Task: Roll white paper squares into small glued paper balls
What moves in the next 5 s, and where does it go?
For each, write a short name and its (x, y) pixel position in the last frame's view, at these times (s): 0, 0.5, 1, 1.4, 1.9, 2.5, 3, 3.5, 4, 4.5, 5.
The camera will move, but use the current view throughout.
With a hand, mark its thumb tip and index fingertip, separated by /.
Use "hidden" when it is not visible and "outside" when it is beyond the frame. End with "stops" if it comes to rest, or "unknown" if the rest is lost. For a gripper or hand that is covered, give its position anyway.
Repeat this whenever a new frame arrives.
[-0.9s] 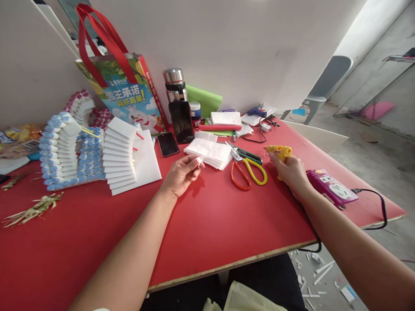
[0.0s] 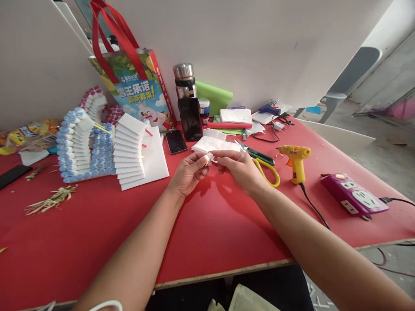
left hand: (207, 158)/(207, 158) (210, 157)/(211, 160) (209, 157)/(209, 163) (209, 156)/(209, 162) (212, 157)/(210, 164) (215, 158)/(210, 160) (214, 162)/(209, 158) (210, 156)/(209, 159) (214, 160)/(209, 165) (215, 162)/(210, 164) (215, 161)/(215, 165)
right hand: (218, 159)/(209, 154) (221, 164)/(211, 156) (221, 165)/(211, 157) (221, 166)/(209, 157) (224, 166)/(209, 160) (220, 168)/(209, 163) (223, 168)/(211, 165) (224, 162)/(213, 154) (224, 166)/(211, 163) (222, 169)/(211, 167) (225, 160)/(220, 158)

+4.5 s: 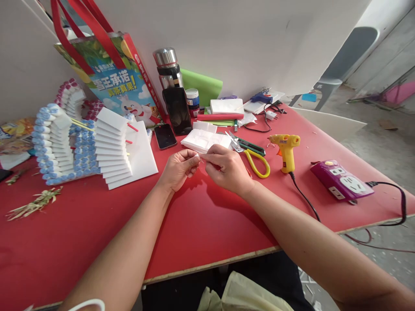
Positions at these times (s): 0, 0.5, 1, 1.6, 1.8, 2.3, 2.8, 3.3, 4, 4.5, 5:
yellow hot glue gun: (286, 148) (286, 148) (286, 148) (286, 148) (286, 148) (289, 143) (231, 146) (227, 150) stops
left hand: (201, 156)/(197, 159) (201, 155)/(202, 160) (205, 158)/(205, 159) (201, 158)/(204, 154) (201, 158)/(205, 153) (198, 157)/(201, 151) (192, 152)/(194, 149) stops
right hand: (209, 163)/(198, 162) (212, 154)/(207, 152) (208, 158)/(207, 159) (251, 152)/(267, 166) (282, 163)/(307, 179) (279, 149)/(280, 151) (223, 148)/(223, 161) (220, 154)/(226, 169) stops

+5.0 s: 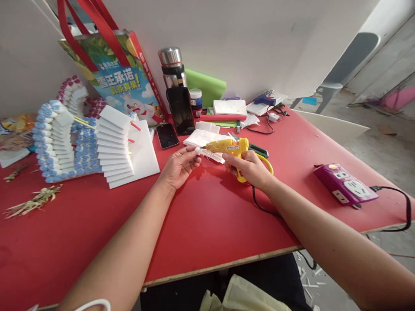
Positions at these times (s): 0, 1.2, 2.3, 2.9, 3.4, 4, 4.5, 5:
yellow hot glue gun: (231, 150) (286, 148) stops
left hand: (197, 153)/(198, 149) (200, 155)/(201, 151) (201, 156)/(203, 150) (201, 156)/(204, 152) (202, 157)/(205, 155) (202, 156)/(206, 158) (203, 158)/(205, 154) (203, 157)/(205, 149)
right hand: (223, 155)/(231, 172) (274, 154)/(284, 161) (218, 158)/(199, 147) (221, 158)/(198, 147) (221, 157)/(200, 152) (221, 159)/(201, 156) (222, 158)/(200, 154) (228, 152)/(209, 144)

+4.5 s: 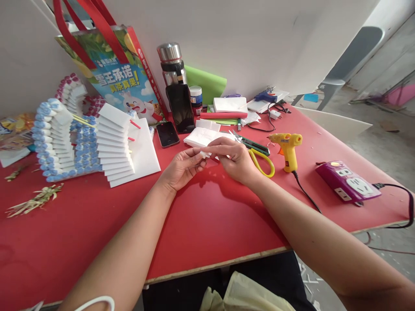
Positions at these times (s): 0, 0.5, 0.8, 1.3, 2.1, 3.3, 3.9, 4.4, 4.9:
small rolled white paper ball: (204, 155) (204, 153) (204, 150) (207, 152) (205, 153) (199, 148) (199, 153) (202, 154) (202, 148)
scissors with red and yellow handles: (252, 155) (252, 155) (252, 155) (252, 155) (252, 155) (238, 149) (225, 163) (227, 165) (242, 148)
left hand: (203, 156)/(206, 152) (203, 155)/(205, 147) (203, 155)/(204, 147) (209, 154)/(209, 150) (206, 154)/(207, 149) (199, 151)/(198, 146) (202, 153)/(200, 146) (203, 153)/(203, 148) (200, 152)/(201, 142)
right hand: (223, 156)/(201, 152) (229, 149)/(210, 142) (225, 153)/(207, 149) (225, 153)/(208, 151) (222, 143)/(220, 139) (231, 164)/(236, 145) (218, 176)/(225, 157) (221, 172)/(225, 159) (231, 156)/(239, 150)

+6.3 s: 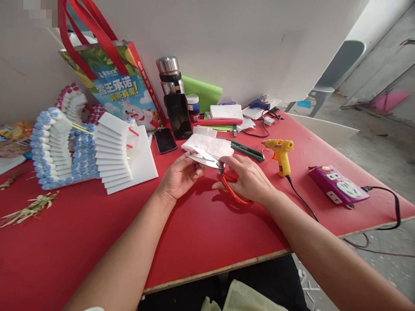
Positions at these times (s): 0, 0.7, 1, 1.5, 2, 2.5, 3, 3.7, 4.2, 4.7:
small rolled white paper ball: (198, 164) (198, 158) (200, 156) (201, 158) (202, 157) (204, 161) (202, 159) (170, 164) stops
scissors with red and yellow handles: (224, 171) (227, 170) (244, 154) (240, 162) (254, 167) stops
left hand: (196, 157)/(195, 158) (197, 156)/(198, 157) (198, 158)/(203, 151) (202, 161)/(199, 158) (202, 159)/(201, 156) (205, 162)/(205, 158) (202, 159)/(203, 156) (168, 161)/(171, 161) (166, 161)/(165, 150) (175, 159)/(182, 156)
right hand: (215, 184)/(220, 166) (220, 173)/(225, 164) (240, 159)/(247, 155) (240, 163)/(248, 169) (204, 161)/(206, 164) (207, 164)/(206, 169) (205, 160)/(208, 171) (218, 151)/(217, 160) (217, 152)/(215, 161) (222, 150)/(216, 150)

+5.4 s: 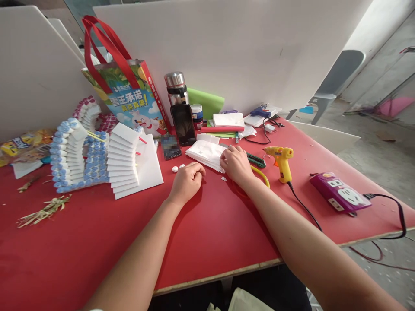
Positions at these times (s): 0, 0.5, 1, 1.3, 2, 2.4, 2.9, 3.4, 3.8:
white paper square: (206, 150) (206, 150) (207, 150) (207, 150) (207, 149) (200, 161) (215, 177) (221, 173) (222, 175)
left hand: (196, 174)/(204, 178) (198, 173)/(206, 176) (198, 173)/(206, 176) (199, 174)/(208, 176) (199, 170)/(206, 171) (192, 154)/(195, 153) (203, 162)/(203, 161) (197, 165)/(201, 163) (200, 165)/(207, 162)
right hand: (223, 158)/(223, 161) (218, 161)/(221, 157) (224, 159)/(223, 157) (226, 159)/(226, 163) (223, 155)/(221, 161) (220, 158)/(217, 163) (213, 167)/(218, 172) (222, 162)/(217, 160) (221, 163)/(217, 164)

